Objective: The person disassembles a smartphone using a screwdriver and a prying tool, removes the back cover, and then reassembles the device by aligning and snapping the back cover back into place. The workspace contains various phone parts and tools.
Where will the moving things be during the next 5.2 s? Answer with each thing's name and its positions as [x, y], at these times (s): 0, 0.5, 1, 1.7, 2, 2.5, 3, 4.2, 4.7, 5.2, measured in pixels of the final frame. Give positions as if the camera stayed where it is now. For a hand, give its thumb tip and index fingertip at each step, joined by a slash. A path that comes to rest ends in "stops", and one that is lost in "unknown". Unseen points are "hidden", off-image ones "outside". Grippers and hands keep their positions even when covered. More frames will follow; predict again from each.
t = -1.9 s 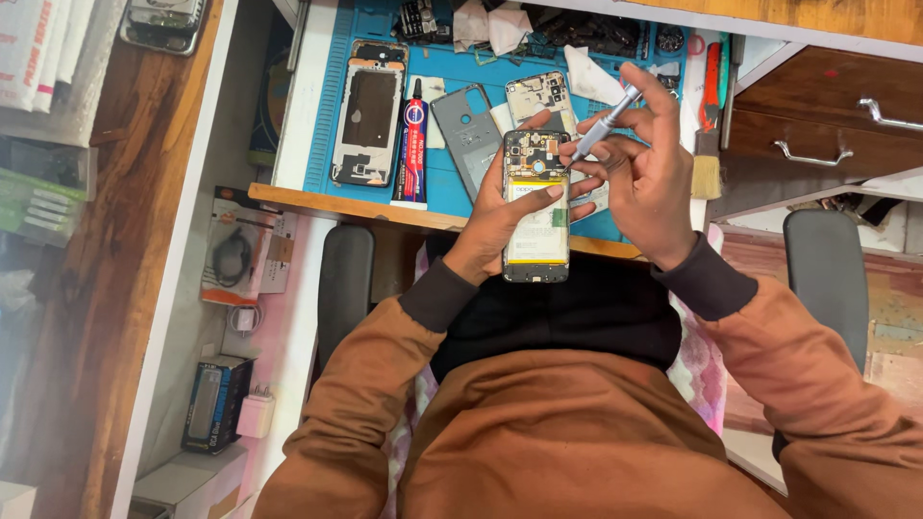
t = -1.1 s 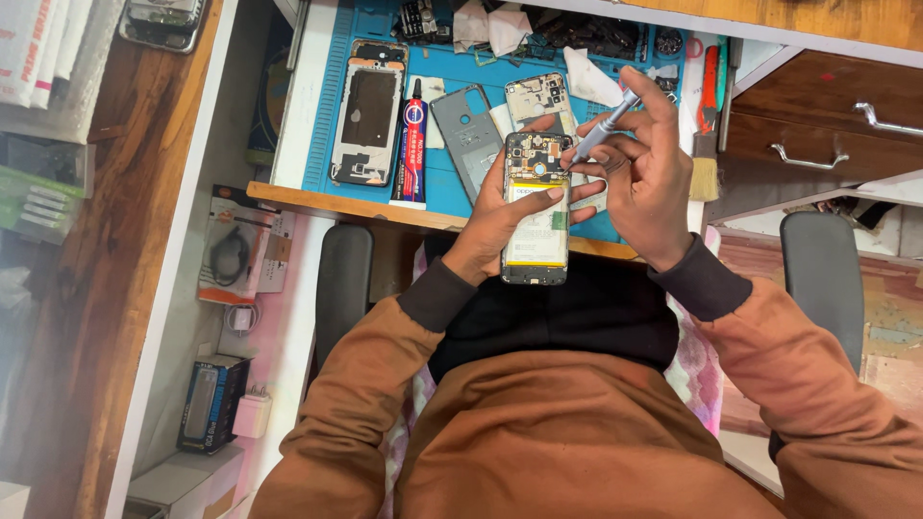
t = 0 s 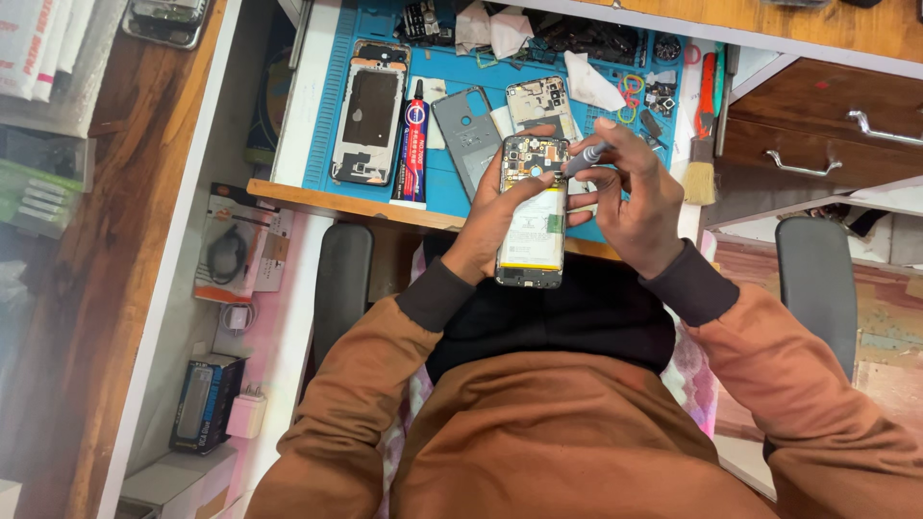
opened smartphone with exposed battery: [532, 211] [533, 212] [530, 211] [525, 208] [513, 200] [402, 149] [394, 153] [503, 211] [505, 213] [500, 206]
silver precision screwdriver: [581, 160] [575, 162] [580, 161] [618, 117] [616, 115] [555, 112] [528, 93] [506, 128] [486, 168] [489, 154]
left hand: [547, 177]/[551, 128] [555, 180]/[552, 133] [549, 176]/[548, 129] [537, 172]/[540, 123] [526, 163]/[524, 114] [396, 111]/[377, 63] [386, 114]/[364, 67] [525, 189]/[513, 127] [521, 191]/[510, 135] [517, 178]/[500, 131]
right hand: [593, 162]/[604, 118] [592, 160]/[579, 127] [619, 149]/[597, 125] [620, 121]/[635, 67] [620, 124]/[610, 89] [560, 115]/[552, 96] [533, 92]/[524, 81] [504, 142]/[524, 75] [484, 179]/[480, 157] [521, 146]/[488, 119]

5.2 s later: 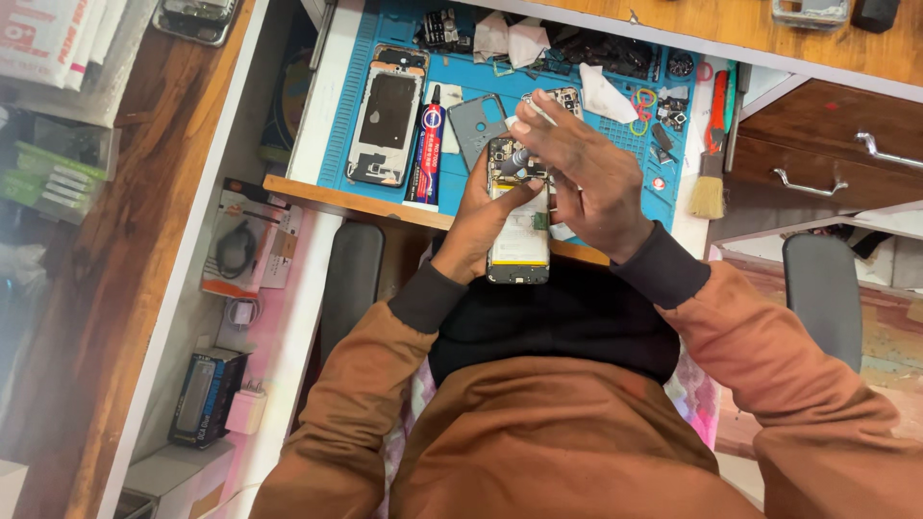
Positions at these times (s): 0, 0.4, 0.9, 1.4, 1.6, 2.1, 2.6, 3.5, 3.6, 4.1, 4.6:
opened smartphone with exposed battery: [519, 211] [519, 209] [516, 211] [511, 226] [507, 226] [483, 198] [495, 204] [494, 208] [495, 209] [502, 205] [534, 203]
silver precision screwdriver: [516, 159] [520, 156] [562, 84] [530, 66] [541, 57] [639, 132] [579, 138] [603, 165] [609, 169] [609, 187] [717, 154]
blue-edged phone back frame: [562, 107] [562, 107] [562, 107] [562, 107] [562, 107] [562, 107] [548, 159] [544, 150] [547, 148] [561, 159] [673, 163]
left hand: [539, 183]/[523, 136] [541, 185]/[530, 137] [543, 185]/[537, 133] [550, 204]/[555, 154] [551, 204]/[555, 155] [504, 168]/[492, 118] [515, 171]/[501, 127] [524, 181]/[517, 135] [523, 185]/[519, 133] [525, 179]/[520, 128] [547, 176]/[527, 139]
right hand: [547, 152]/[519, 123] [532, 158]/[528, 115] [572, 88]/[565, 50] [534, 51]/[523, 60] [551, 41]/[535, 50] [611, 134]/[632, 143] [559, 142]/[571, 132] [581, 164]/[596, 161] [588, 167]/[600, 160] [594, 181]/[612, 180] [696, 153]/[708, 150]

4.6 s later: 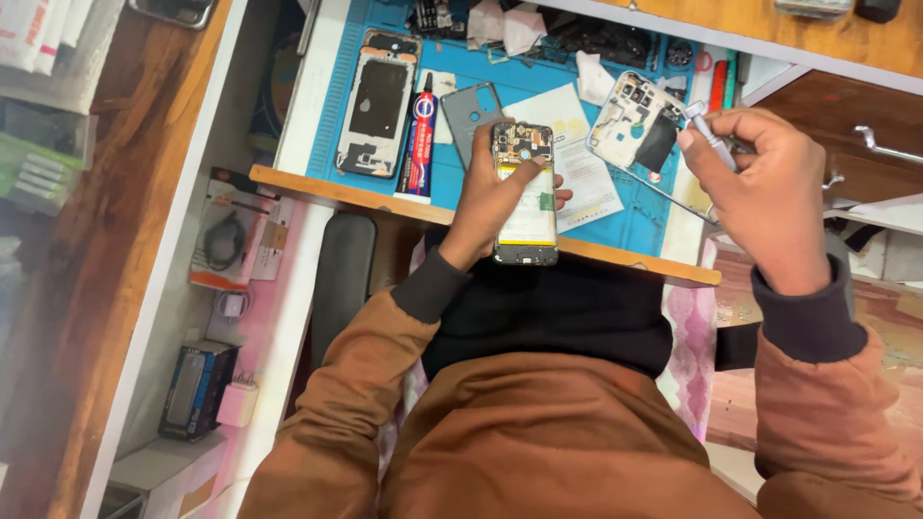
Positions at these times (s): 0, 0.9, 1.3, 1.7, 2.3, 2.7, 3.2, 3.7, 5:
opened smartphone with exposed battery: [525, 193] [557, 184] [592, 183] stops
silver precision screwdriver: [714, 141] [714, 165] [703, 189] [686, 270] [679, 263] [664, 263] [666, 256] [657, 252] [734, 282]
blue-edged phone back frame: [663, 148] [730, 159] hidden hidden [792, 168] [759, 172] hidden hidden [742, 160]
left hand: [540, 165]/[520, 128] [544, 155]/[517, 105] [586, 168]/[581, 125] [574, 193]/[577, 155] [587, 223]/[608, 187] [583, 215]/[598, 177] [571, 198]/[579, 159] [568, 196]/[571, 152] [568, 221]/[576, 185]
right hand: [691, 140]/[704, 137] [690, 171]/[680, 173] [677, 183]/[683, 175] [661, 221]/[669, 214] [666, 210]/[673, 206] [658, 216]/[658, 200] [636, 215]/[647, 209] [636, 213]/[641, 209] [678, 224]/[685, 226]

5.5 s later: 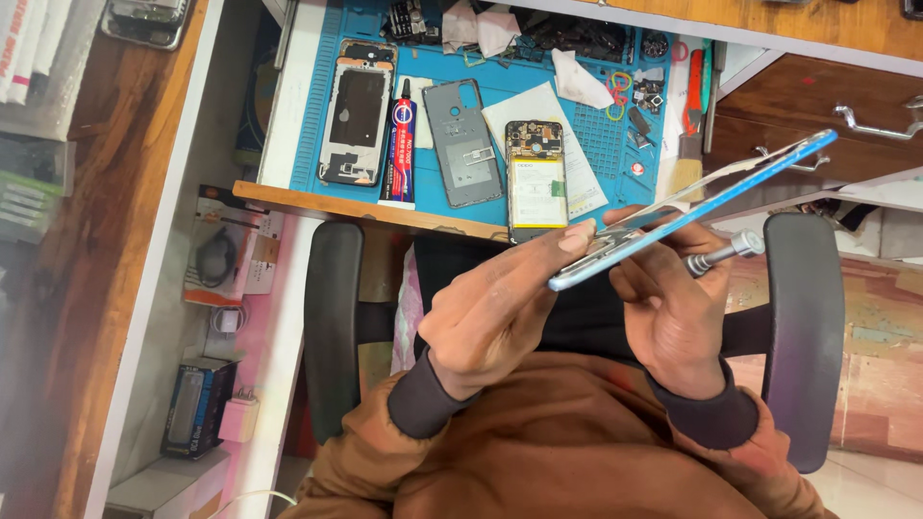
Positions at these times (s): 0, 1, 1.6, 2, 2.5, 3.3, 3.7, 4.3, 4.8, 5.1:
silver precision screwdriver: [707, 259] [689, 245] [662, 253] [662, 227] [664, 298] [618, 287] [663, 288] [767, 263] [761, 287] [758, 290]
blue-edged phone back frame: [692, 206] [678, 205] [675, 213] [584, 158] [557, 171] [583, 180] [589, 178] [647, 201] [632, 221] [630, 226]
left hand: [543, 262]/[562, 231] [548, 259]/[569, 228] [567, 262]/[588, 238] [489, 219]/[475, 191] [469, 185]/[450, 145] [504, 194]/[486, 147] [504, 206]/[482, 156] [534, 221]/[504, 151] [566, 221]/[498, 144] [562, 219]/[495, 145]
right hand: [645, 243]/[633, 227] [636, 231]/[620, 219] [610, 232]/[609, 211] [619, 229]/[611, 218] [595, 240]/[613, 210] [546, 259]/[563, 223] [572, 251]/[626, 209] [692, 214]/[685, 216] [683, 223]/[686, 218] [686, 231]/[686, 222]

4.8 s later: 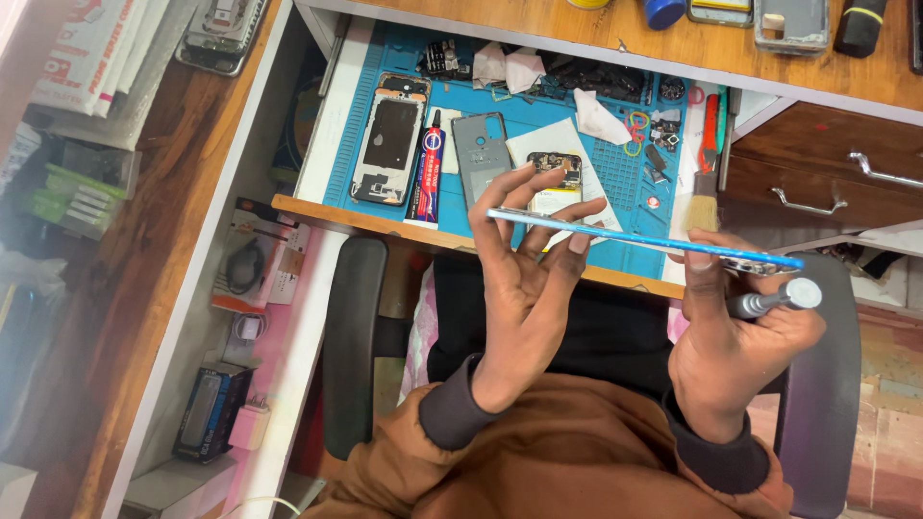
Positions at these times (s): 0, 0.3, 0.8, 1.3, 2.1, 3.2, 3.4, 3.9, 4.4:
silver precision screwdriver: [761, 303] [758, 305] [759, 310] [728, 280] [705, 221] [695, 219] [688, 212] stops
blue-edged phone back frame: [645, 242] [643, 246] [631, 252] [625, 229] [536, 212] [530, 206] [541, 214] [593, 261] [596, 254]
left hand: [583, 240]/[524, 169] [580, 238]/[522, 170] [579, 244]/[515, 174] [558, 221]/[553, 193] [469, 201]/[475, 192] [473, 208]/[477, 197] [480, 212]/[484, 201] [524, 235]/[527, 212] [526, 225]/[526, 197]
right hand: [692, 245]/[696, 242] [695, 253]/[696, 246] [684, 260]/[697, 245] [659, 257]/[640, 252] [688, 232]/[720, 178] [681, 218]/[706, 207] [670, 214]/[667, 211] [691, 228]/[587, 265] [683, 220]/[597, 261]

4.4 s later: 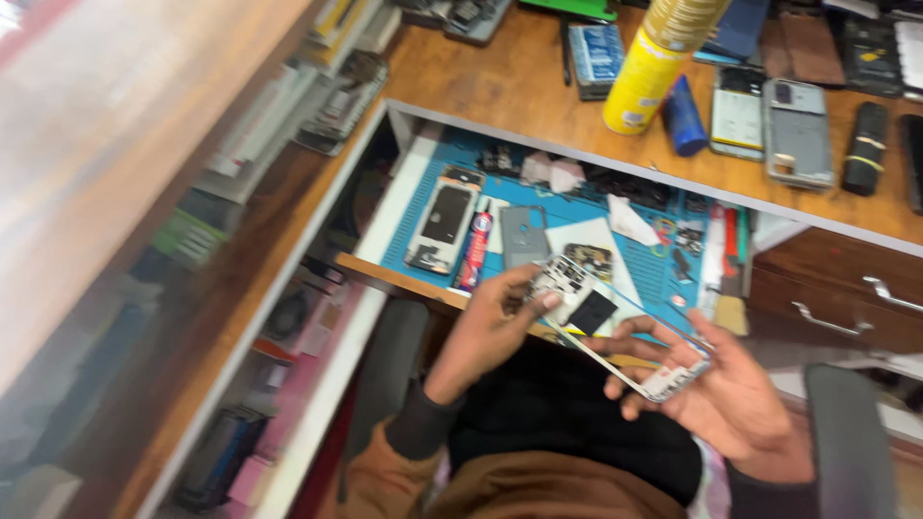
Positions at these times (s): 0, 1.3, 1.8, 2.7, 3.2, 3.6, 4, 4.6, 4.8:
opened smartphone with exposed battery: [588, 280] [605, 302] [578, 301] [579, 313] [582, 310] [582, 308] [572, 305] [554, 302] [547, 301]
blue-edged phone back frame: [617, 329] [714, 283] [712, 293] [594, 301] [583, 304] [583, 304] [571, 302] [553, 298] [547, 297]
left hand: [556, 297]/[556, 273] [603, 321]/[584, 275] [590, 299]/[612, 272] [525, 281]/[573, 244] [519, 279]/[574, 244] [545, 280]/[566, 241] [528, 273]/[563, 241] [522, 275]/[547, 250] [517, 276]/[542, 259]
right hand: [695, 306]/[618, 335] [760, 308]/[709, 291] [759, 340]/[717, 301] [587, 356]/[632, 294] [571, 358]/[619, 295] [567, 363]/[614, 294] [603, 349]/[618, 301] [610, 332]/[578, 343] [601, 341]/[576, 342]

